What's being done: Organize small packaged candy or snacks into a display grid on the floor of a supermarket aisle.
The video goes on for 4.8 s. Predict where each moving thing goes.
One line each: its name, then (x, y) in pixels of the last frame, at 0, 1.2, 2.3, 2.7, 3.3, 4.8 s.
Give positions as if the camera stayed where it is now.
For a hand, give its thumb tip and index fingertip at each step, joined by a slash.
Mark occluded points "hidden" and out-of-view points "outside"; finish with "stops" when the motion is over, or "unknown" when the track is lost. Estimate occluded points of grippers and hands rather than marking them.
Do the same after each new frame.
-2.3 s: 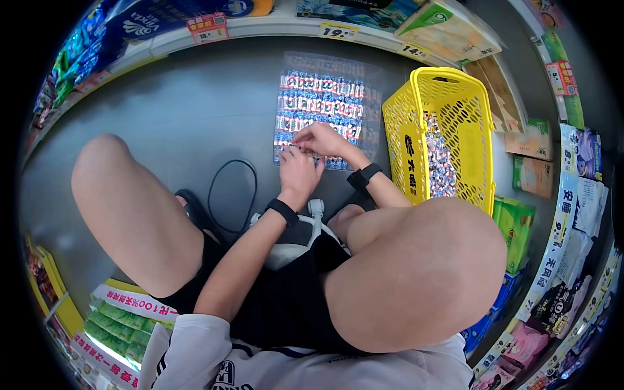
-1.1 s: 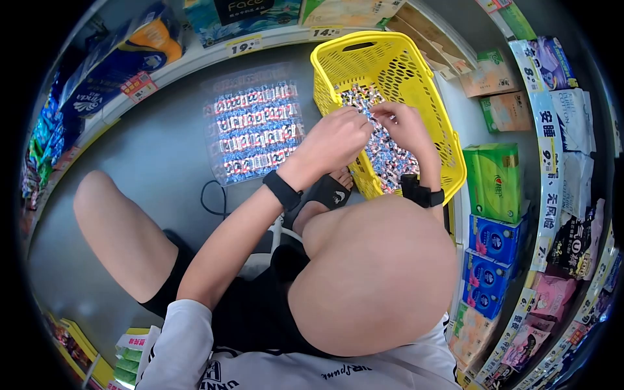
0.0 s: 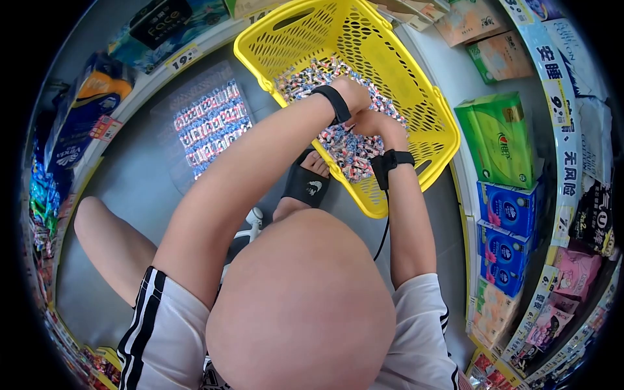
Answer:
small blue and white wrapped candy: hidden (360, 106) (218, 123) (197, 140) (201, 164) (203, 173)
left hand: (350, 107)/(350, 107) (336, 106)/(337, 104) (212, 140)/(210, 131) (196, 156)/(194, 148) (212, 180)/(206, 172) (235, 176)/(206, 176)
right hand: (357, 128)/(346, 121) (352, 120)/(339, 101) (225, 119)/(219, 123) (203, 137)/(198, 137) (198, 159)/(195, 155) (204, 169)/(202, 167)

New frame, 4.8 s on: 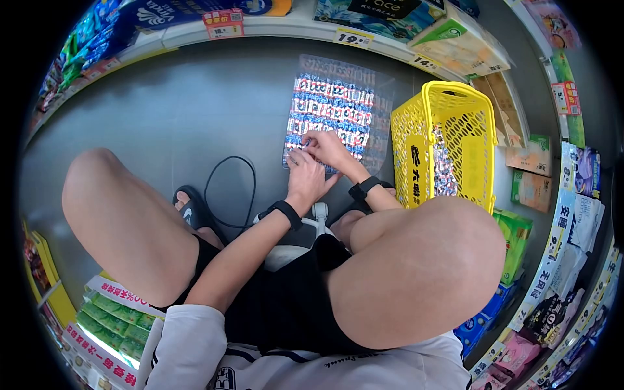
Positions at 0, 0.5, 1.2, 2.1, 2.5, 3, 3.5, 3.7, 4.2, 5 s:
left hand: (337, 171)/(305, 152) (337, 173)/(307, 150) (364, 148)/(356, 142) (453, 166)/(455, 163) (443, 174)/(443, 172) (441, 182)/(441, 182) (434, 188)/(428, 181) (433, 185)/(428, 179) (444, 185)/(440, 181) (432, 150)/(439, 152)
right hand: (307, 145)/(304, 140) (309, 145)/(306, 141) (363, 130)/(357, 124) (455, 171)/(454, 164) (440, 187)/(439, 179) (430, 195)/(429, 186) (435, 197)/(427, 185) (435, 198)/(429, 184) (446, 201)/(443, 185) (447, 164)/(446, 159)

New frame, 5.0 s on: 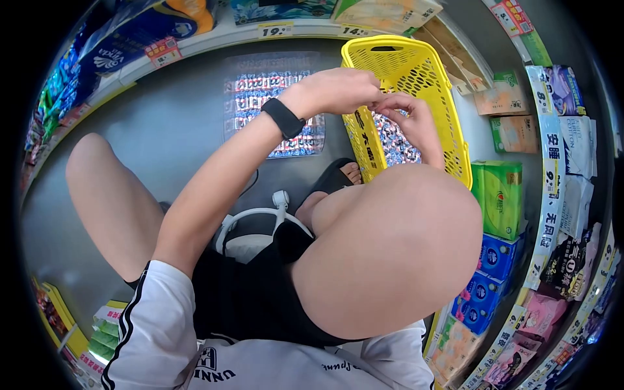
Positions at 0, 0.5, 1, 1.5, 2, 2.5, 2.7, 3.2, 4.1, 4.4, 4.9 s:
small blue and white wrapped candy: (376, 101) (292, 98) (271, 109) (259, 129) (257, 139) (255, 141) hidden hidden hidden hidden hidden
left hand: (358, 100)/(368, 101) (282, 98)/(285, 94) (261, 125)/(272, 113) (250, 143)/(258, 139) (255, 155)/(256, 156) (260, 154)/(253, 156) (260, 152)/(252, 153) (275, 146)/(257, 128) (275, 145)/(258, 129) (274, 145)/(258, 126) (274, 142)/(260, 121)
right hand: (381, 111)/(378, 107) (300, 101)/(295, 96) (273, 107)/(269, 98) (262, 135)/(259, 126) (259, 141)/(256, 131) (261, 139)/(258, 136) (267, 122)/(263, 117) (269, 126)/(261, 111) (265, 130)/(263, 113) (266, 131)/(264, 113) (271, 130)/(269, 114)

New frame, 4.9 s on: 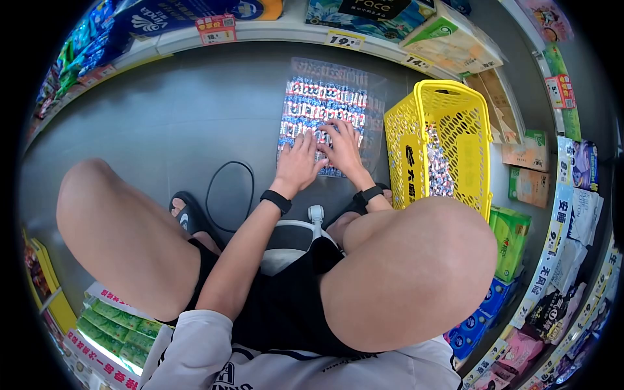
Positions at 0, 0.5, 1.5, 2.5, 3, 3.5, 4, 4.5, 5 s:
left hand: (324, 159)/(312, 133) (325, 158)/(312, 133) (324, 157)/(317, 134) (422, 156)/(425, 148) (447, 168)/(449, 167) (445, 173)/(444, 171) (432, 183)/(431, 179) (426, 183)/(423, 178) (434, 176)/(432, 176)
right hand: (321, 145)/(322, 127) (321, 146)/(321, 126) (326, 147)/(326, 127) (426, 160)/(425, 151) (449, 179)/(449, 173) (432, 193)/(431, 184) (426, 193)/(419, 185) (425, 192)/(425, 182) (430, 193)/(422, 177)

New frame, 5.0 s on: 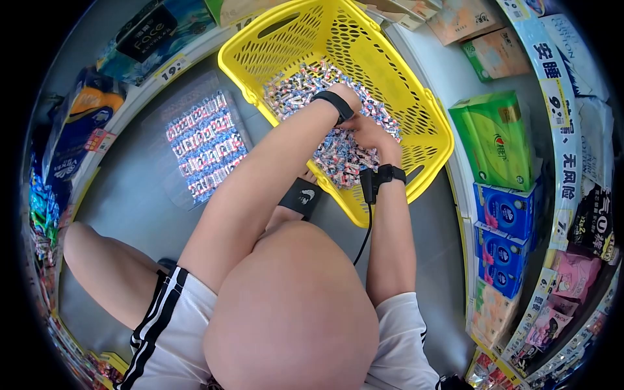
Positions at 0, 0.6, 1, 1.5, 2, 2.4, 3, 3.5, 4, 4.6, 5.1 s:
small blue and white wrapped candy: hidden (340, 105) (269, 98) (200, 118) (191, 158) (206, 168) (209, 171) (209, 170) hidden hidden hidden
left hand: (339, 116)/(341, 115) (319, 104)/(320, 94) (253, 99)/(262, 90) (196, 124)/(194, 111) (189, 161)/(185, 157) (195, 173)/(197, 160) (198, 181)/(199, 175) (204, 182)/(203, 178) (201, 178)/(203, 173) (193, 176)/(198, 173) (182, 182)/(183, 180)
right hand: (356, 134)/(337, 123) (324, 118)/(323, 110) (271, 103)/(270, 93) (203, 122)/(202, 108) (193, 160)/(193, 150) (210, 177)/(210, 168) (211, 180)/(210, 174) (210, 176)/(210, 173) (212, 179)/(210, 173) (213, 181)/(210, 173) (212, 171)/(208, 166)

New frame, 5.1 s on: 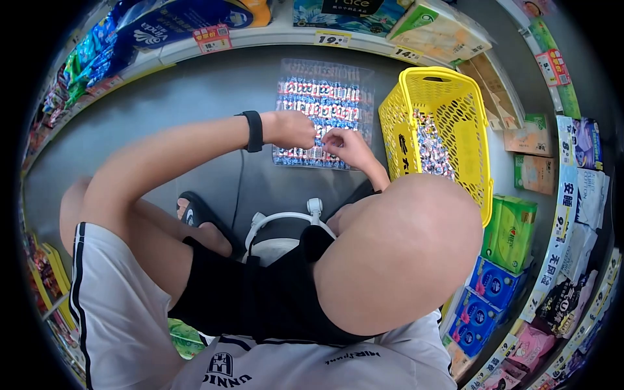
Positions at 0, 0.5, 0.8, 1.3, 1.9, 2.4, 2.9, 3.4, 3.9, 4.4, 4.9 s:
left hand: (293, 137)/(295, 136) (277, 117)/(280, 116) (312, 128)/(319, 124) (309, 118)/(315, 115) (322, 101)/(325, 98) (354, 109)/(359, 107) (432, 127)/(441, 125) (432, 127)/(434, 125) (418, 142)/(414, 140) (399, 147)/(397, 149) (411, 145)/(402, 139)
right hand: (326, 146)/(323, 139) (324, 143)/(324, 135) (332, 138)/(332, 130) (349, 144)/(348, 134) (353, 133)/(352, 125) (391, 120)/(389, 112) (441, 142)/(443, 139) (438, 156)/(440, 151) (423, 166)/(419, 157) (408, 164)/(400, 154) (418, 158)/(411, 147)

